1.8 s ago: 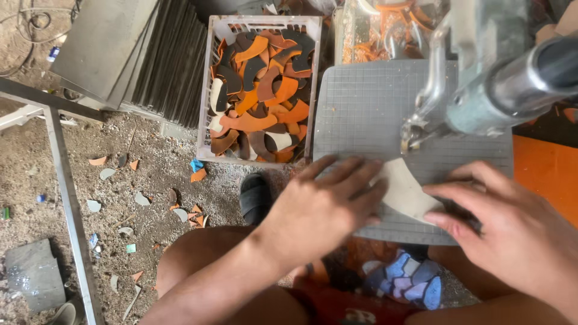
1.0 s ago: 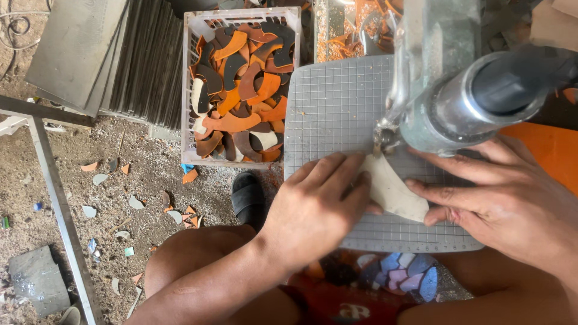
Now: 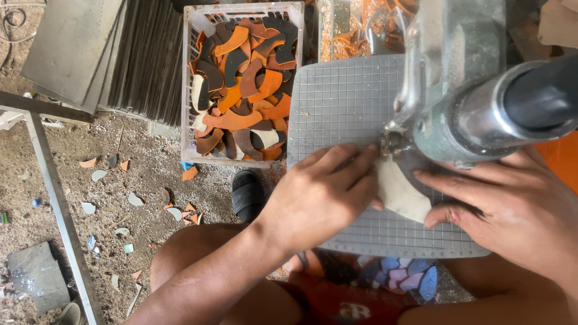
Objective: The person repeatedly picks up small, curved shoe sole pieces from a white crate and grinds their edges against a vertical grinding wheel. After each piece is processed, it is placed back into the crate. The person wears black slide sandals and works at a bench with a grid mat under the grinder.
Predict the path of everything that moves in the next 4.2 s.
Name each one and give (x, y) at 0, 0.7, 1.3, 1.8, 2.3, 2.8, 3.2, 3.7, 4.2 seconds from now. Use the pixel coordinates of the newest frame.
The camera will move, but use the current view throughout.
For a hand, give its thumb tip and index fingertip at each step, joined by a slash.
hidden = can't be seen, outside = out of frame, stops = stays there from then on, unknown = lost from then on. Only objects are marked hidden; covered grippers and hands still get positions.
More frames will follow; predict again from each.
white curved sole piece: (397, 189) (391, 180) (387, 175) (383, 167) (382, 164) (379, 157) (378, 151) (379, 145) (380, 138)
left hand: (373, 204)/(360, 181) (367, 190)/(354, 169) (365, 182)/(356, 158) (359, 169)/(358, 139) (361, 164)/(357, 139) (362, 160)/(362, 124) (361, 154)/(360, 118) (366, 145)/(362, 109) (356, 143)/(361, 122)
right hand: (435, 220)/(423, 178) (419, 213)/(426, 177) (410, 207)/(423, 169) (399, 200)/(418, 172) (395, 195)/(419, 168) (396, 191)/(424, 169) (388, 191)/(415, 159) (381, 186)/(415, 154) (382, 186)/(418, 146)

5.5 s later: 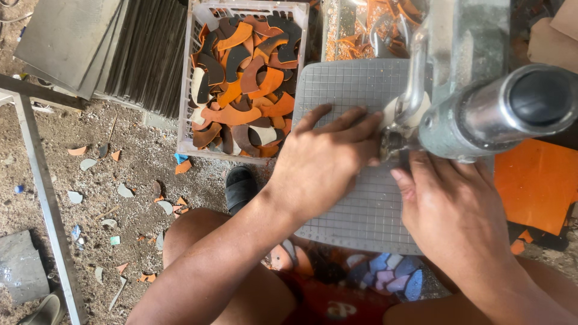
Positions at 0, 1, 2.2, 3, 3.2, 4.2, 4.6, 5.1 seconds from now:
white curved sole piece: (394, 110) (292, 35) (234, 52) stops
reddish-brown curved sole piece: hidden hidden hidden (395, 204) (397, 202) (385, 200) (392, 196) (398, 190)
left hand: (359, 155)/(369, 156) (282, 82)/(266, 64) (270, 140)/(254, 123) (376, 234)/(363, 204) (381, 226)/(366, 178) (359, 238)/(353, 202) (395, 237)/(365, 184) (408, 222)/(371, 181)
right hand: (399, 175)/(414, 154) (459, 144)/(469, 128) (349, 260)/(342, 240) (425, 251)/(408, 210) (418, 256)/(410, 210) (396, 262)/(401, 228) (432, 227)/(416, 202) (444, 216)/(422, 195)

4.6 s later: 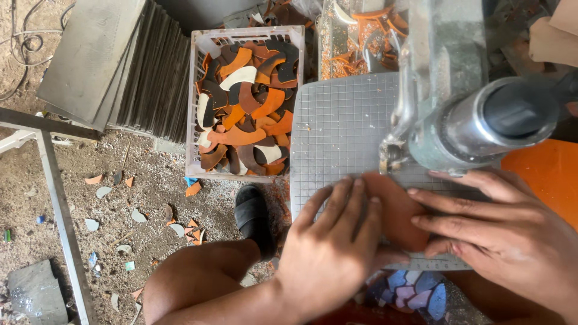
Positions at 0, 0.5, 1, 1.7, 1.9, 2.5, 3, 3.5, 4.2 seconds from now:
reddish-brown curved sole piece: (396, 211) (403, 205) (400, 202) (397, 196) (396, 194) (388, 186) (381, 180) (379, 171) (376, 168)
left hand: (401, 254)/(368, 201) (413, 238)/(374, 197) (389, 223)/(375, 193) (401, 221)/(366, 178) (398, 222)/(366, 173) (378, 215)/(362, 167) (367, 199)/(366, 149) (366, 234)/(356, 189) (363, 201)/(359, 179)
right hand: (442, 241)/(422, 217) (453, 229)/(428, 208) (452, 224)/(430, 207) (424, 224)/(425, 201) (423, 220)/(424, 204) (407, 217)/(411, 202) (388, 212)/(408, 193) (388, 208)/(412, 193) (403, 210)/(425, 194)

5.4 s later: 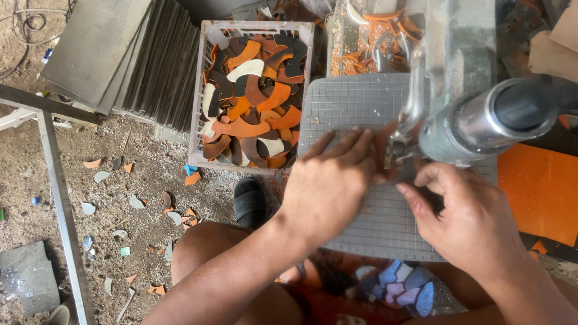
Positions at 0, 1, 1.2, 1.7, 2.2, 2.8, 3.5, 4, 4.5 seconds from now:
reddish-brown curved sole piece: (384, 146) (388, 127) (388, 125) (397, 104) (251, 64) hidden hidden (228, 49) (228, 49)
orange curved sole piece: hidden hidden hidden hidden hidden hidden (346, 301) (408, 217) (403, 216)
left hand: (371, 171)/(366, 156) (378, 161)/(379, 135) (378, 161)/(380, 134) (377, 135)/(381, 119) (256, 78)/(266, 39) (240, 156)/(231, 134) (270, 166)/(262, 145) (305, 180)/(295, 161) (380, 251)/(369, 212)
right hand: (403, 192)/(423, 181) (402, 180)/(416, 159) (399, 181)/(412, 160) (402, 179)/(436, 162) (447, 156)/(460, 142) (349, 256)/(354, 241) (365, 310)/(352, 287) (438, 237)/(443, 206) (449, 240)/(424, 219)

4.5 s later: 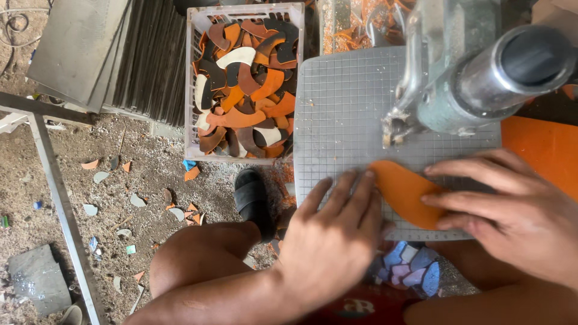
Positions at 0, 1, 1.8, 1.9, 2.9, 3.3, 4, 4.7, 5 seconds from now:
orange curved sole piece: (406, 193) (402, 179) (400, 174) (398, 173) (385, 161) (378, 153) (380, 139) (379, 130) (380, 123)
left hand: (385, 229)/(372, 190) (388, 199)/(375, 170) (400, 195)/(370, 171) (398, 191)/(367, 171) (368, 176)/(366, 139) (359, 168)/(371, 126) (386, 182)/(362, 159) (368, 162)/(363, 136) (361, 154)/(363, 136)
right hand: (453, 215)/(427, 196) (444, 197)/(425, 177) (437, 193)/(426, 175) (430, 193)/(424, 174) (404, 183)/(408, 169) (387, 180)/(403, 166) (406, 182)/(429, 146) (396, 169)/(422, 137) (398, 165)/(426, 130)

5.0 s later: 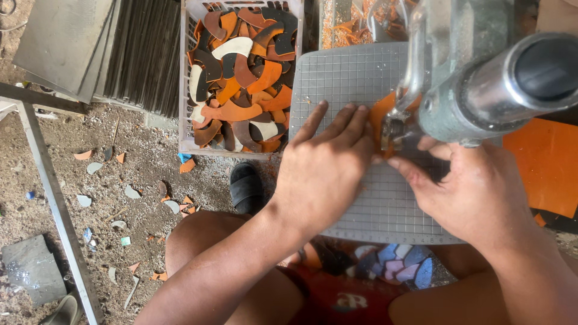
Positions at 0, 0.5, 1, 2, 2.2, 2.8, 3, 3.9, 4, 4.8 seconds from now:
orange curved sole piece: (380, 119) (387, 107) (394, 97) (231, 67) (201, 62) stops
dark brown curved sole piece: hidden hidden hidden hidden hidden hidden hidden (415, 224) (410, 189) (404, 190)
left hand: (360, 154)/(362, 135) (360, 139)/(367, 139) (367, 130)/(374, 113) (247, 81)/(227, 37) (255, 124)/(241, 99) (234, 178)/(227, 148) (239, 195)/(232, 162) (311, 170)/(299, 147) (338, 181)/(328, 163) (418, 230)/(374, 169)
right hand: (398, 165)/(428, 129) (407, 161)/(426, 141) (403, 156)/(424, 128) (464, 124)/(459, 102) (448, 133)/(438, 110) (380, 215)/(383, 204) (336, 231)/(344, 217) (445, 261)/(430, 249) (444, 247)/(430, 233) (440, 226)/(431, 211)

